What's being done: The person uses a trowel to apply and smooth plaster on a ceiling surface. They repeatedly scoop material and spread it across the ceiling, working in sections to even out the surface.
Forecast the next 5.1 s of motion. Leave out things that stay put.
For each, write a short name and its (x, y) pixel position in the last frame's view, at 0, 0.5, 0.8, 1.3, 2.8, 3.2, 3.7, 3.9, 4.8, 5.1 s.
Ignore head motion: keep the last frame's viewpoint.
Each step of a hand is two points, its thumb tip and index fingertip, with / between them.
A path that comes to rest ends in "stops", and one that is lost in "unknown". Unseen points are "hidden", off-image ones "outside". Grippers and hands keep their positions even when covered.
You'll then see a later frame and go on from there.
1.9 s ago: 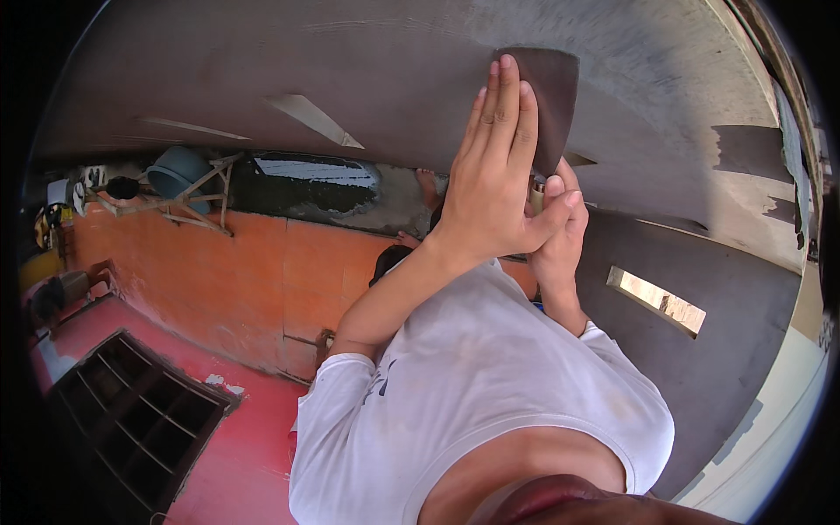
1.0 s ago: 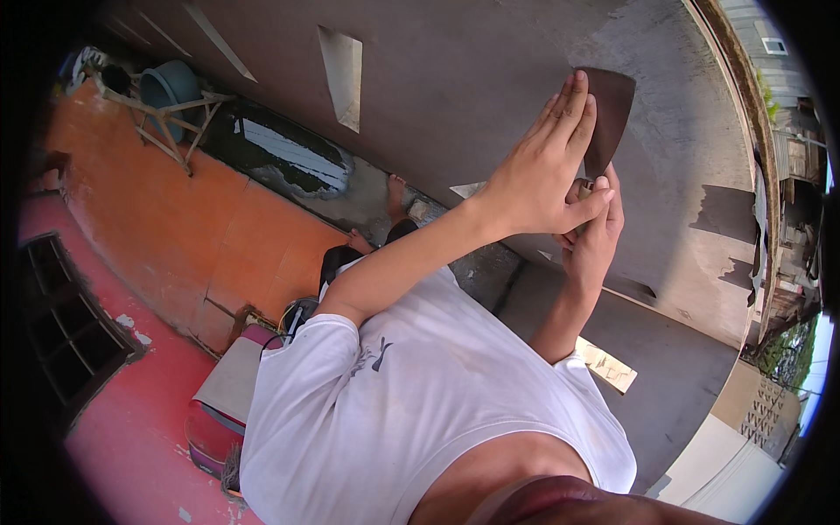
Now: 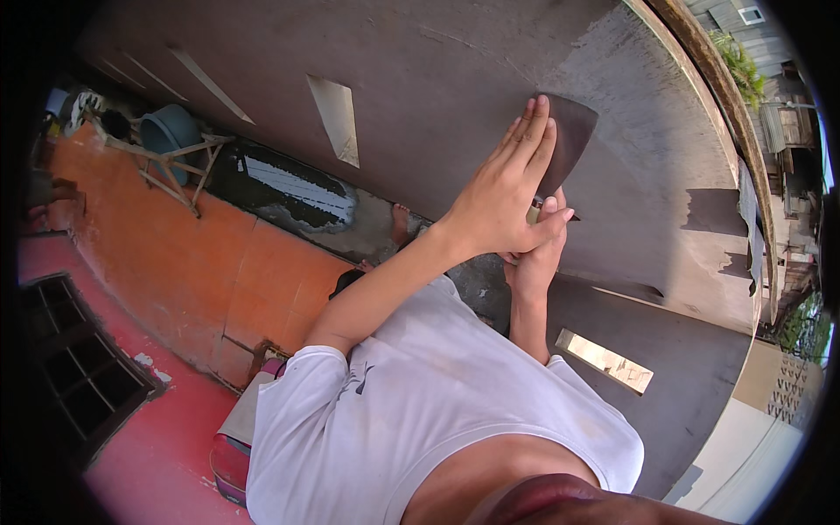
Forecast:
metal putty knife with cream handle: (556, 155) (541, 152) (530, 153) (514, 156) (513, 152) (522, 142) (521, 143) (527, 142) (549, 124) (553, 121)
left hand: (561, 209)/(553, 122) (535, 195)/(546, 118) (527, 186)/(541, 119) (518, 185)/(536, 119) (512, 186)/(536, 118) (524, 183)/(552, 108) (519, 185)/(543, 109) (522, 184)/(546, 108) (538, 175)/(575, 85) (546, 175)/(584, 81)
right hand: (554, 201)/(542, 167) (525, 200)/(503, 172) (512, 200)/(487, 185) (492, 197)/(478, 193) (480, 190)/(476, 162) (501, 189)/(488, 153) (504, 187)/(488, 154) (512, 187)/(491, 154) (523, 172)/(507, 127) (521, 171)/(510, 131)

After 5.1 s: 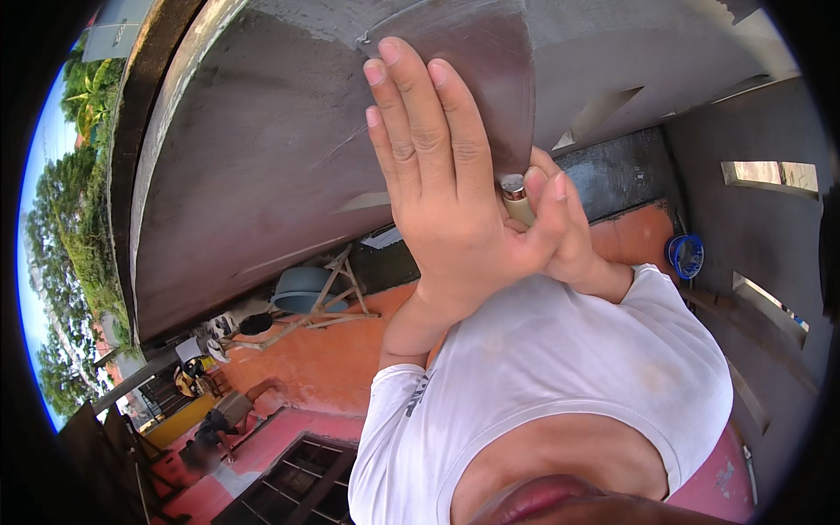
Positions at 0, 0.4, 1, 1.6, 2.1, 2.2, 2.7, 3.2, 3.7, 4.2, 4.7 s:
metal putty knife with cream handle: (488, 102) (496, 112) (479, 81) (452, 63) (480, 92) (480, 87) (472, 86) (448, 56) (455, 81) (458, 92) (487, 58)
left hand: (543, 172)/(436, 58) (545, 178)/(444, 73) (536, 161)/(406, 34) (550, 145)/outside (559, 177)/(405, 36) (558, 179)/(401, 34) (541, 176)/(390, 32) (526, 151)/outside (562, 167)/outside (514, 158)/(364, 28) (541, 151)/(395, 2)
right hand: (522, 180)/(478, 140) (534, 181)/(497, 141) (517, 170)/(469, 122) (514, 152)/(441, 104) (533, 173)/(464, 143) (530, 177)/(462, 146) (521, 187)/(453, 155) (508, 166)/(439, 122) (509, 172)/(436, 123) (515, 180)/(440, 146) (557, 166)/(458, 138)

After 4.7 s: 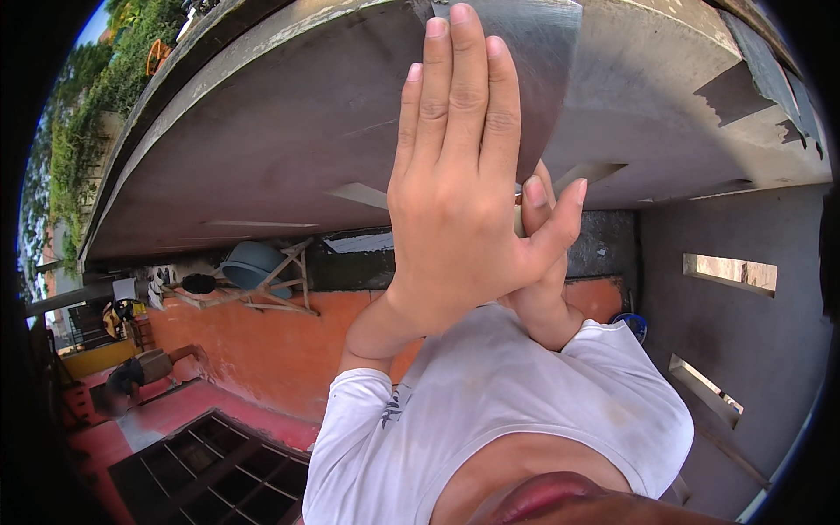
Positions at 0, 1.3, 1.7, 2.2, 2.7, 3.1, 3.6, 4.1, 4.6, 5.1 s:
metal putty knife with cream handle: (525, 98) (549, 112) (553, 117) (558, 112) (550, 115) (525, 127) (523, 110) (537, 123) (529, 100) (524, 159)
left hand: (536, 171)/(497, 45) (557, 180)/(528, 64) (562, 176)/(532, 70) (566, 179)/(532, 72) (557, 176)/(521, 63) (544, 194)/(510, 78) (545, 187)/(502, 58) (555, 201)/(512, 76) (560, 181)/(509, 54) (441, 272)/(437, 250)
right hand: (546, 181)/(481, 146) (544, 196)/(515, 151) (547, 198)/(524, 156) (554, 191)/(519, 152) (555, 179)/(516, 148) (537, 188)/(503, 161) (536, 181)/(492, 143) (550, 185)/(508, 151) (543, 171)/(502, 134) (544, 195)/(519, 181)

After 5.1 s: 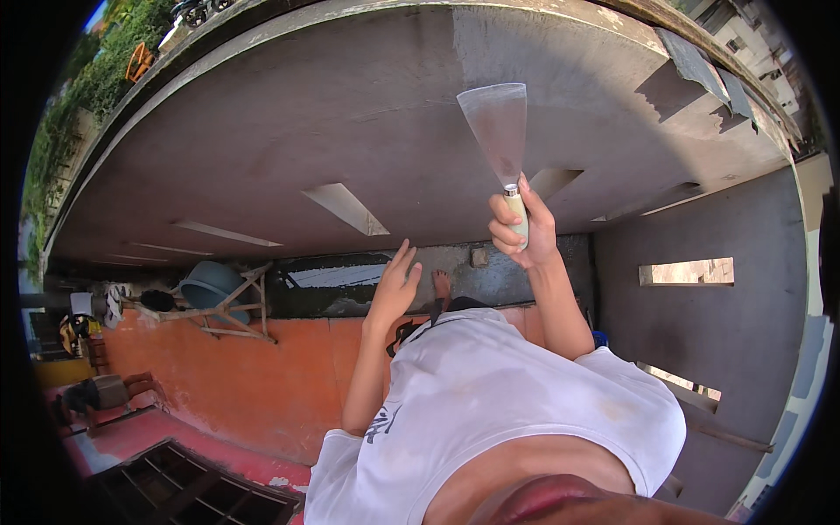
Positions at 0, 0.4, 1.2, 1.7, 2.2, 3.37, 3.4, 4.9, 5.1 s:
metal putty knife with cream handle: (503, 147) (423, 92) (460, 305) (541, 298) (562, 240) (557, 128) (553, 131) (554, 108) (562, 107)
left hand: (416, 269)/(411, 251) (390, 311)/(385, 297) (463, 331)/(478, 311) (534, 318)/(543, 303) (559, 222)/(567, 216) (554, 65)/(585, 143) (551, 70)/(579, 145) (542, 41)/(571, 125) (546, 37)/(576, 121)
right hand: (519, 177)/(498, 165) (451, 135)/(420, 151) (479, 342)/(475, 311) (538, 353)/(535, 321) (569, 299)/(564, 269) (537, 199)/(543, 168) (537, 199)/(542, 169) (539, 186)/(555, 181) (533, 192)/(549, 188)

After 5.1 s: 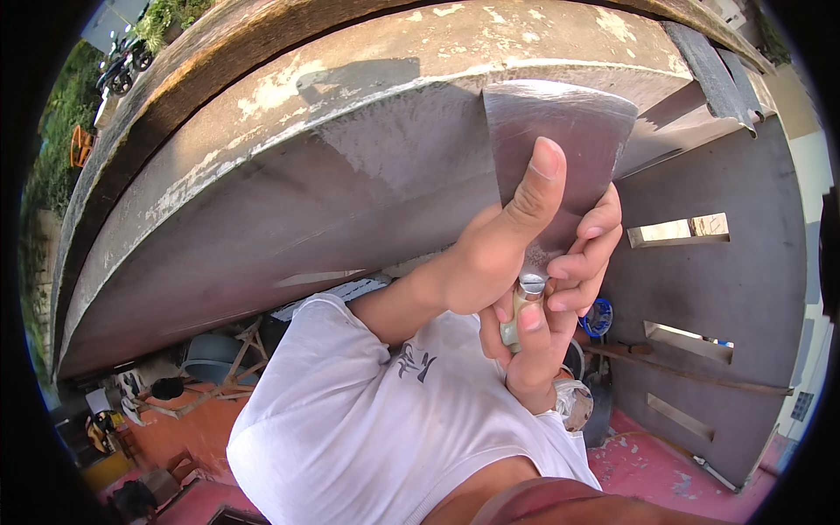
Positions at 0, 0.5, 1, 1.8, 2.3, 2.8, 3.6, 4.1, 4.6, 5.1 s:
metal putty knife with cream handle: (547, 199) (498, 221) (494, 220) (496, 217) (510, 217) (506, 221) (500, 222) (496, 218) (486, 213) (492, 209)
left hand: (520, 112)/(574, 241) (461, 155)/(529, 259) (450, 142)/(523, 260) (452, 136)/(527, 260) (453, 141)/(531, 264) (460, 149)/(532, 264) (451, 141)/(524, 267) (452, 142)/(519, 260) (443, 140)/(514, 261) (429, 136)/(515, 260)
right hand: (517, 311)/(536, 292) (501, 322)/(522, 301) (483, 327)/(508, 302) (488, 330)/(515, 307) (501, 338)/(530, 313) (504, 343)/(536, 309) (479, 335)/(505, 328) (482, 328)/(502, 315) (472, 325)/(500, 313) (475, 331)/(500, 313)

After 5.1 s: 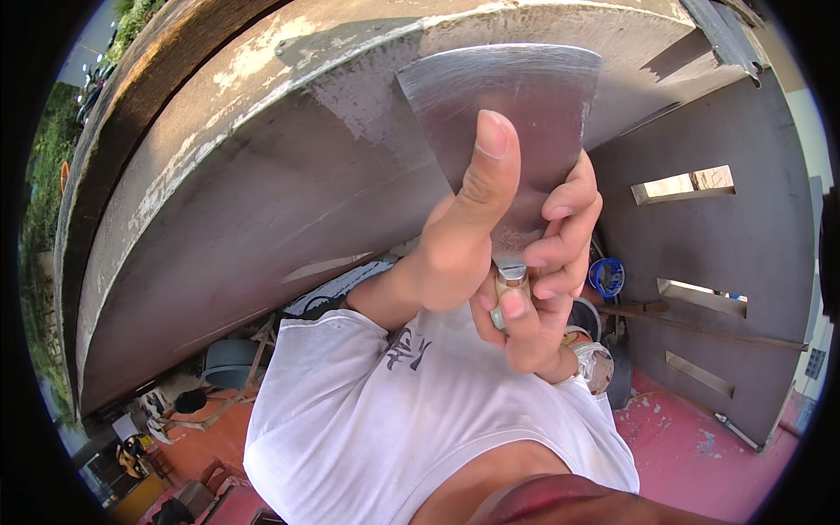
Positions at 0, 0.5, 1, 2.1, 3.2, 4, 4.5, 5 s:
metal putty knife with cream handle: (505, 168) (477, 187) (458, 198) (454, 195) (468, 179) (467, 193) stops
left hand: (431, 86)/(540, 221) (393, 129)/(510, 231) (391, 157)/(487, 233) (367, 148)/(479, 234) (350, 115)/(486, 227) (354, 104)/(511, 227) (348, 114)/(504, 236) (356, 111)/(513, 243)
right hand: (498, 303)/(522, 281) (488, 317)/(509, 289) (466, 310)/(487, 285) (464, 323)/(482, 289) (475, 308)/(488, 284) (490, 312)/(483, 259) (483, 323)/(492, 271) (491, 317)/(516, 279)

